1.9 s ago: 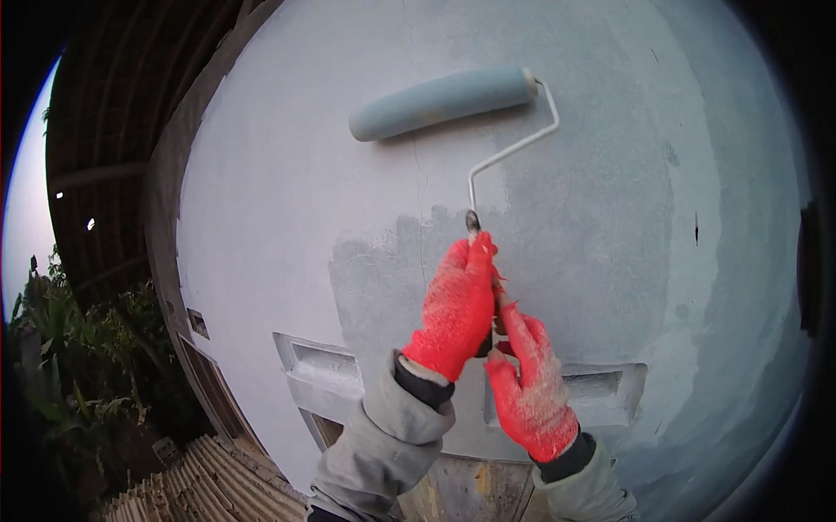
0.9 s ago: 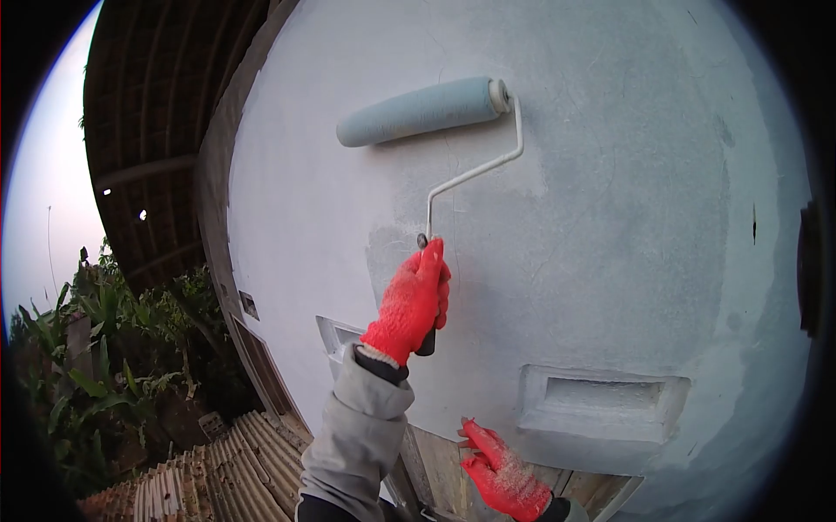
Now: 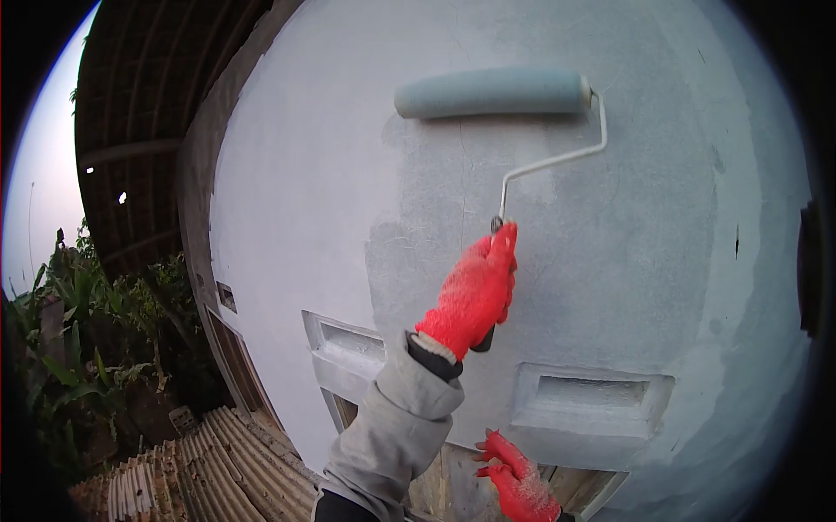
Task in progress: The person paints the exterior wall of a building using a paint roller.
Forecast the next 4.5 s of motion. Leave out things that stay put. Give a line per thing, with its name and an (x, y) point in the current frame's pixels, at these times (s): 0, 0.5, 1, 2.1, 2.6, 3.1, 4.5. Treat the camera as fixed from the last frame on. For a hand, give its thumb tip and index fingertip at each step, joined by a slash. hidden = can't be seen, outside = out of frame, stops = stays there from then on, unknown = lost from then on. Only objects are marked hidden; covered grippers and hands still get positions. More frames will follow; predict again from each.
blue paint roller: (494, 93) (474, 94) (473, 137) (597, 195) (594, 221) (536, 191) (395, 173)
left hand: (511, 226)/(511, 270) (489, 223)/(495, 272) (486, 270)/(490, 310) (644, 348)/(638, 350) (632, 347)/(614, 363) (587, 332)/(573, 349) (413, 270)/(415, 281)
right hand: (489, 466)/(491, 435) (473, 478)/(467, 454) (472, 488)/(463, 464) (611, 400)/(598, 382) (578, 409)/(570, 398) (539, 393)/(529, 388) (378, 326)/(392, 311)

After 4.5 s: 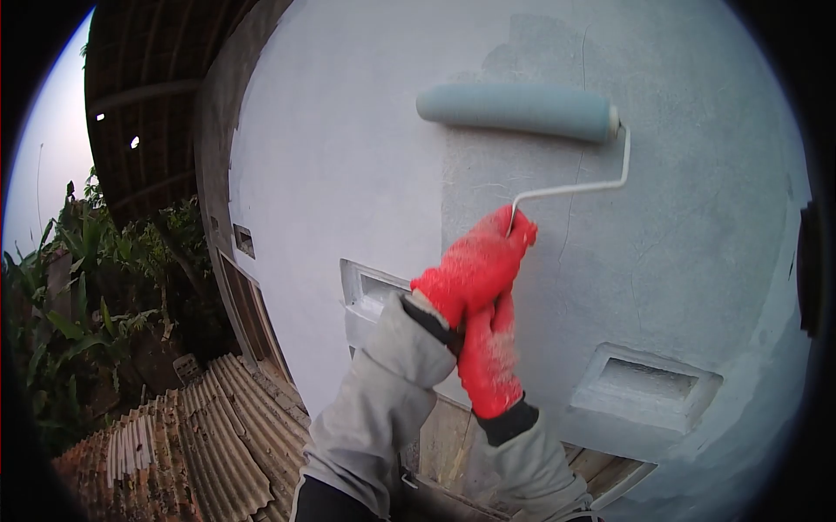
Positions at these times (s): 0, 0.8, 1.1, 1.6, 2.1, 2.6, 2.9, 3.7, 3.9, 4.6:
blue paint roller: (517, 110) (452, 226) (437, 278) (426, 279) (425, 247) (424, 301) (428, 253) (433, 127) (425, 257) (434, 188)
left hand: (527, 227)/(523, 240) (449, 345)/(445, 358) (433, 369)/(425, 385) (423, 367)/(420, 378) (419, 343)/(413, 349) (421, 375)/(418, 381) (419, 341)/(412, 353) (428, 235)/(421, 269) (424, 341)/(416, 366) (434, 293)/(426, 323)
right hand: (481, 292)/(488, 274) (458, 435)/(463, 411) (487, 469)/(481, 455) (481, 463)/(470, 454) (462, 453)/(449, 445) (455, 455)/(441, 448) (453, 451)/(440, 438) (454, 456)/(440, 449) (464, 468)/(450, 461) (489, 456)/(472, 452)

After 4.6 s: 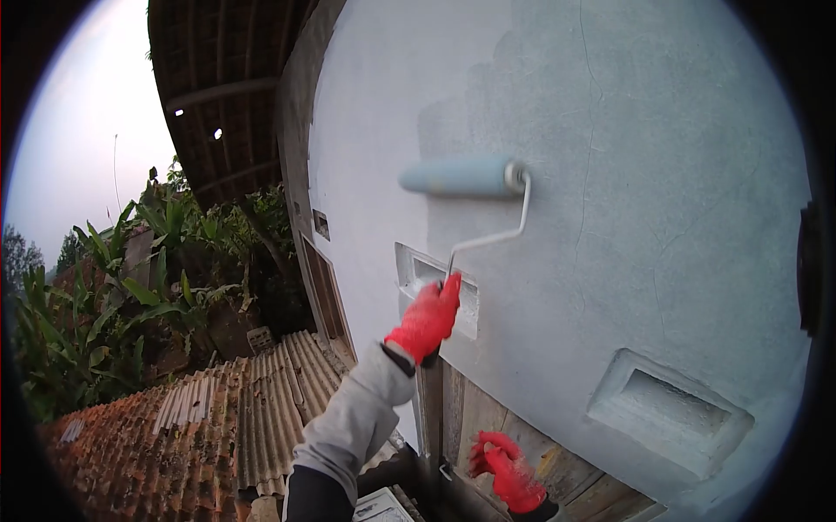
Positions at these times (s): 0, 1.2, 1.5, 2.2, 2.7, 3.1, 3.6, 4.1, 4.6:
blue paint roller: (461, 176) (430, 255) (419, 205) (423, 253) (420, 247) (416, 267) (440, 264) (440, 230) (437, 206)
left hand: (458, 275)/(451, 304) (420, 327)/(419, 344) (412, 282)/(412, 305) (416, 322)/(416, 341) (413, 317)/(415, 329) (409, 333)/(412, 346) (432, 333)/(434, 351) (422, 307)/(423, 322) (427, 283)/(420, 309)
right hand: (489, 447)/(475, 440) (451, 431)/(440, 427) (429, 423)/(418, 420) (432, 432)/(422, 428) (426, 429)/(416, 427) (422, 434)/(412, 429) (437, 439)/(428, 434) (432, 433)/(422, 425) (427, 431)/(417, 425)

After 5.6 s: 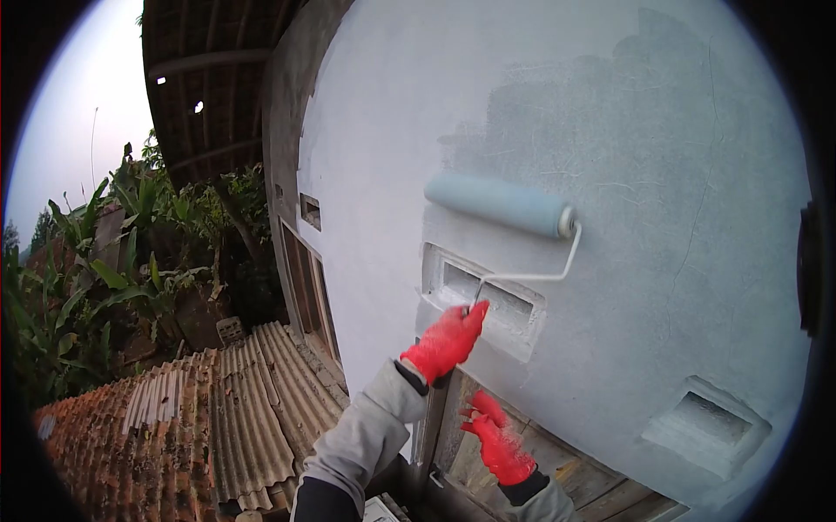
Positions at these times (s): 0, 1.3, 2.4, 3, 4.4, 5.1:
blue paint roller: (499, 204) (447, 197) (472, 92) (644, 133) hidden hidden
left hand: (485, 304)/(471, 331) (450, 287)/(442, 315) (463, 193)/(448, 226) (631, 309)/(611, 329) (767, 369)/(772, 340) (735, 417)/(747, 387)
right hand: (478, 415)/(476, 393) (487, 450)/(477, 437) (468, 452)/(455, 441) (557, 412)/(601, 347) unknown

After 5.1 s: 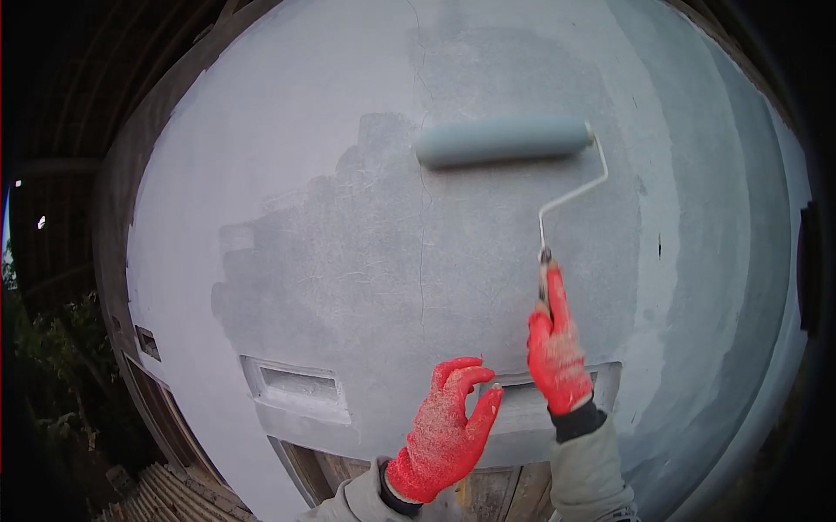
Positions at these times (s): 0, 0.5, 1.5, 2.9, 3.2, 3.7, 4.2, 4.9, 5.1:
blue paint roller: (504, 141) (510, 182) outside (438, 57) (424, 41) (438, 105) (413, 78) (421, 164) (383, 94)
left hand: (490, 397)/(488, 374) (501, 406)/(501, 384) (505, 396)/(500, 375) (455, 422)/(452, 398) (446, 439)/(443, 417) (424, 456)/(420, 437) (423, 457)/(421, 437) (409, 470)/(405, 453) (409, 471)/(405, 455)
right hand: (539, 305)/(551, 261) (531, 353)/(548, 312) (540, 16)/(540, 35) (514, 182)/(515, 156) (499, 167)/(504, 134) (499, 272)/(508, 224) (476, 235)/(489, 187) (457, 329)/(472, 283) (435, 261)/(453, 212)

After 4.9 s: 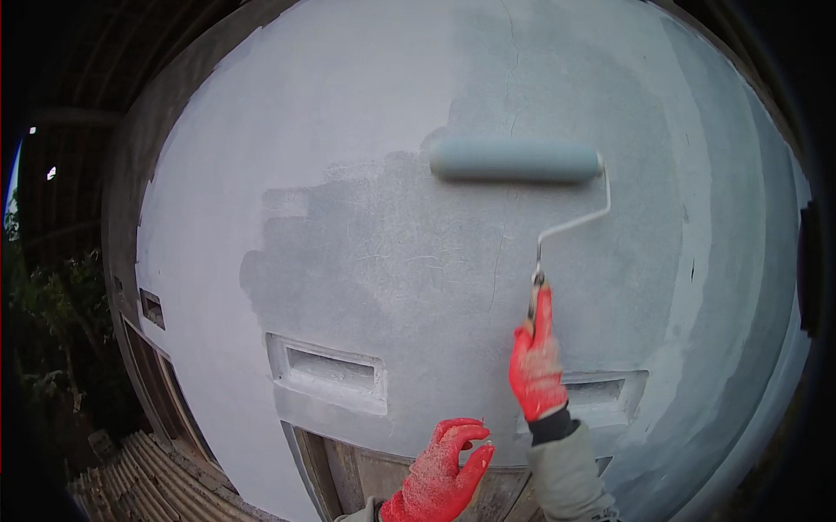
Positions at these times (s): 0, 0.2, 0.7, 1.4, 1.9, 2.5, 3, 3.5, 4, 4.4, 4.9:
blue paint roller: (516, 162) (497, 95) (488, 152) (464, 176) (438, 36) (420, 36) (416, 180) (419, 153) (353, 109) (361, 103) (348, 121)
left hand: (486, 448)/(483, 430) (484, 451)/(481, 433) (468, 455)/(465, 438) (459, 454)/(454, 438) (454, 457)/(449, 439) (443, 456)/(436, 437) (431, 360)/(411, 343) (422, 279)/(420, 293) (339, 197)/(330, 222) (338, 181)/(328, 209) (328, 210)/(314, 238)
right hand: (528, 315)/(549, 271) (520, 248)/(538, 207) (497, 307)/(526, 264) (475, 334)/(500, 287) (453, 161)/(475, 127) (421, 146)/(447, 115) (408, 355)/(436, 313) (410, 365)/(439, 310) (432, 437)/(434, 397) (438, 444)/(427, 416) (430, 467)/(421, 444)

